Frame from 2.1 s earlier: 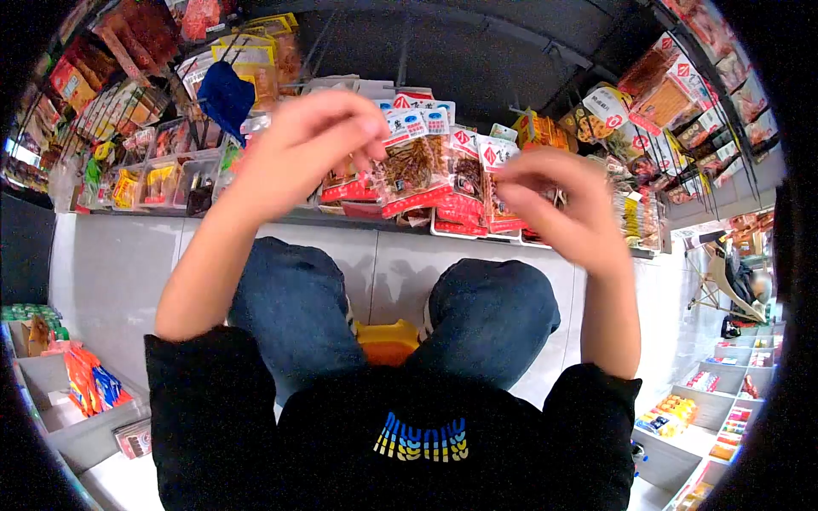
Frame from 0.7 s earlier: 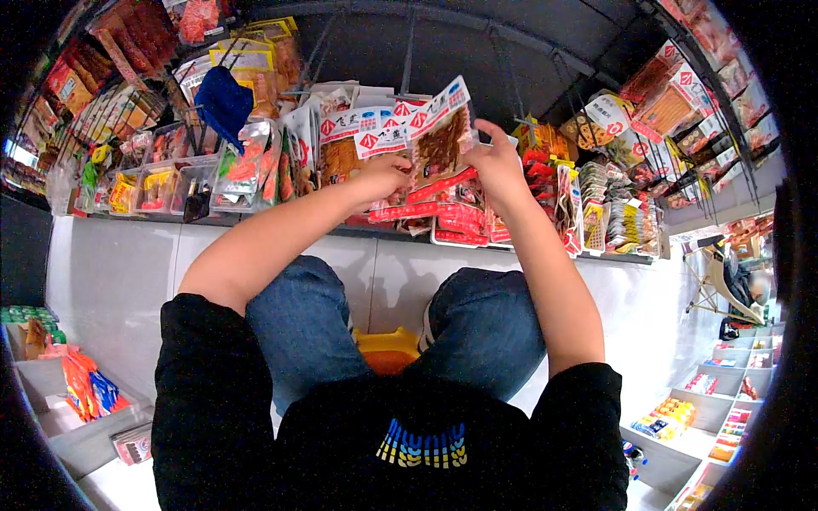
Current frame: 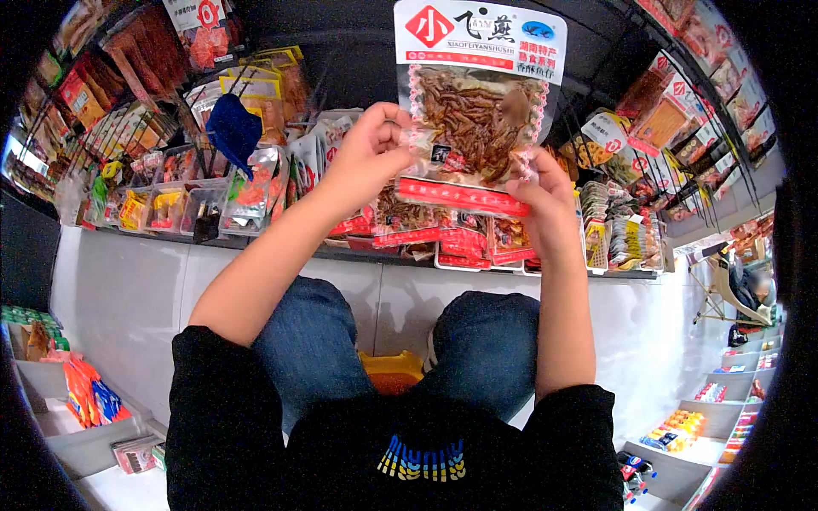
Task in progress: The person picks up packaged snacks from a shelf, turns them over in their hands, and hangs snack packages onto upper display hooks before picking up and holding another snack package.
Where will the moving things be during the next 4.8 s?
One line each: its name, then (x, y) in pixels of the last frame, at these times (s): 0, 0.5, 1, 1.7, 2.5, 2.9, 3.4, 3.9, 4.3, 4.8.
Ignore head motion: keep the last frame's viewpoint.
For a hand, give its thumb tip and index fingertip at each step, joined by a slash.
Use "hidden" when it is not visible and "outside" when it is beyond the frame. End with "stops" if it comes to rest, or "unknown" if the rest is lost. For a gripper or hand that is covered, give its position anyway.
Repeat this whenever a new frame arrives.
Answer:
red and white packet of dried fish snack: (473, 109) (422, 125) (429, 132) stops
left hand: (408, 152)/(412, 122) (362, 117)/(366, 130) (377, 123)/(383, 151) (370, 123)/(390, 140) (379, 132)/(372, 158) (382, 140)/(375, 156) stops
right hand: (513, 178)/(511, 151) (478, 138)/(469, 139) (484, 150)/(474, 145) (487, 154)/(477, 149) (480, 158)/(472, 161) (476, 161)/(476, 170) (471, 159)/(476, 176) (480, 159)/(475, 164) stops

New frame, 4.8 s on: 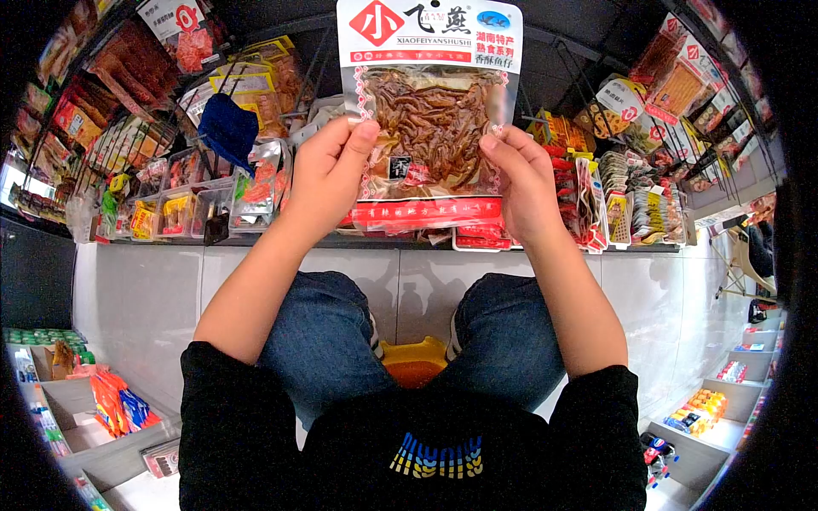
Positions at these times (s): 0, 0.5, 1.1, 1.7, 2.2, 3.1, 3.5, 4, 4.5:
right hand: (487, 135)/(483, 141) (488, 137)/(481, 117) stops

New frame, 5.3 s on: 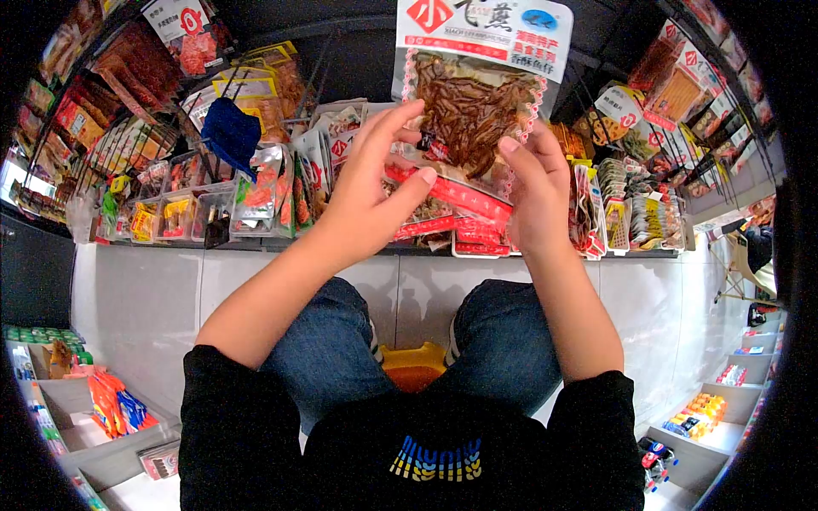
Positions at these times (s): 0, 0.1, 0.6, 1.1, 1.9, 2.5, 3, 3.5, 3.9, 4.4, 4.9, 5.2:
red and white packet of dried fish snack: (470, 106) (465, 107) (415, 122) (415, 122) (434, 128) (436, 128) (433, 130) (431, 133) (431, 132) (435, 129) stops
left hand: (426, 170)/(415, 104) (436, 171)/(418, 103) (434, 166)/(422, 114) (370, 130)/(415, 116) (355, 136)/(384, 124) unknown
right hand: (507, 138)/(510, 114) (496, 146)/(502, 118) (433, 194)/(438, 145) (452, 178)/(453, 144) (502, 135)/(482, 122) (503, 139)/(483, 124) (501, 135)/(481, 124) (495, 135)/(475, 129) (497, 132)/(474, 132) (498, 135)/(475, 128) (502, 142)/(481, 131) (497, 152)/(482, 139)

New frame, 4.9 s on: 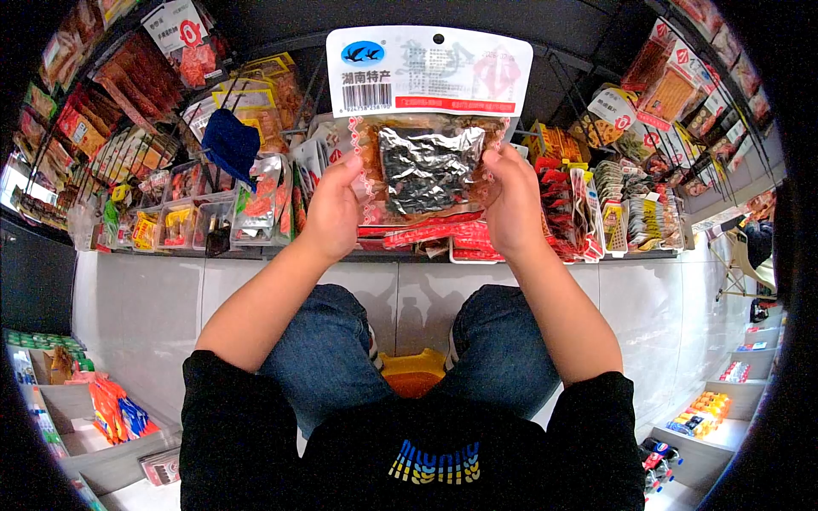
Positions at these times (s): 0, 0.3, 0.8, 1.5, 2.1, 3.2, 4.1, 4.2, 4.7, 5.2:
red and white packet of dried fish snack: (428, 138) (429, 138) (426, 134) (456, 107) (422, 111) (414, 128) (423, 123) (426, 121) (573, 32) hidden
left hand: (354, 154)/(380, 139) (351, 154)/(379, 137) (364, 141)/(384, 127) (433, 191)/(435, 133) (427, 179)/(412, 132) (345, 132)/(366, 123) (359, 128)/(374, 119) (364, 132)/(378, 116) (494, 52)/(484, 23) unknown
right hand: (491, 148)/(471, 138) (487, 158)/(472, 146) (475, 160)/(471, 144) (478, 153)/(482, 133) (421, 202)/(434, 147) (481, 146)/(483, 123) (473, 152)/(474, 135) (481, 152)/(484, 134) (621, 107)/(626, 87) unknown

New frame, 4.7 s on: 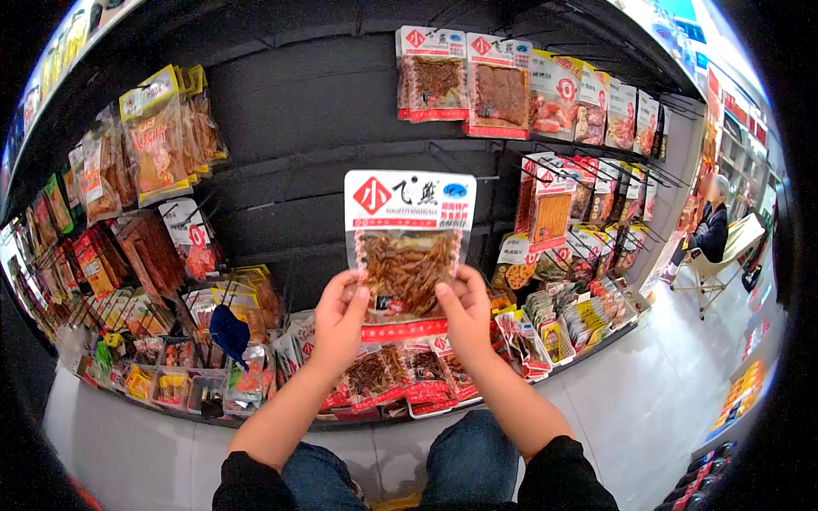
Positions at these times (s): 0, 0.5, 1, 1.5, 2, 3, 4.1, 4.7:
red and white packet of dried fish snack: (408, 255) (466, 120) (477, 57) (472, 63) (466, 56) (433, 101) stops
left hand: (365, 287)/(362, 270) (433, 137)/(418, 114) (451, 75)/(441, 49) (445, 85)/(434, 66) (425, 83)/(425, 72) (396, 107)/(399, 103) (341, 388)/(337, 394) (347, 390)/(349, 395)
right hand: (443, 284)/(451, 267) (510, 168)/(519, 160) (521, 89)/(528, 87) (524, 93)/(528, 89) (531, 88)/(528, 85) (515, 106)/(498, 116) (392, 371)/(397, 372) (395, 379)/(401, 380)

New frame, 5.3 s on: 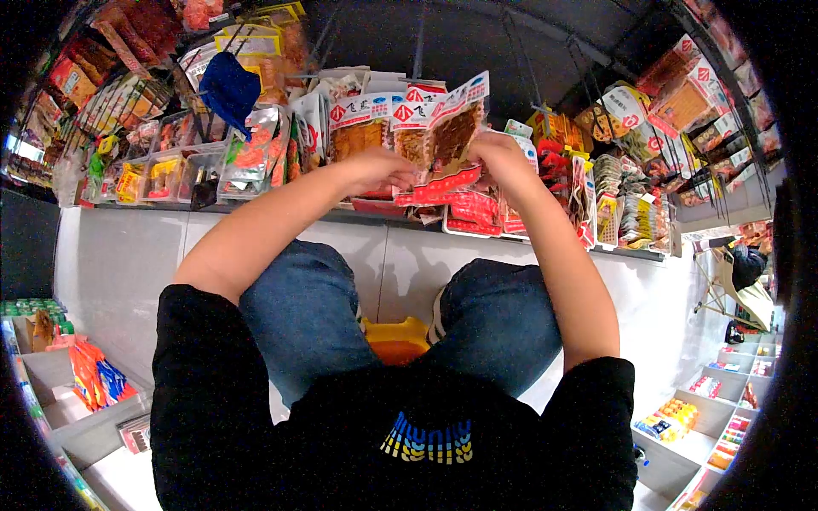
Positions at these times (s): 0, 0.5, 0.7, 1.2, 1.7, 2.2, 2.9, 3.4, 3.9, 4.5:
red and white packet of dried fish snack: (450, 141) (507, 93) (523, 84) (443, 47) (448, 83) (445, 78) (445, 83) (441, 92) stops
left hand: (413, 162)/(418, 170) (461, 128)/(469, 133) (465, 99)/(471, 106) (394, 65)/(402, 69) (393, 83)/(402, 96) (388, 75)/(400, 92) (394, 86)/(402, 98) (396, 78)/(403, 83) stops
right hand: (471, 147)/(470, 153) (549, 154)/(548, 157) (569, 145)/(566, 129) (496, 93)/(488, 79) (498, 101)/(496, 104) (494, 107)/(491, 100) (495, 111)/(493, 107) (487, 115)/(484, 101) stops

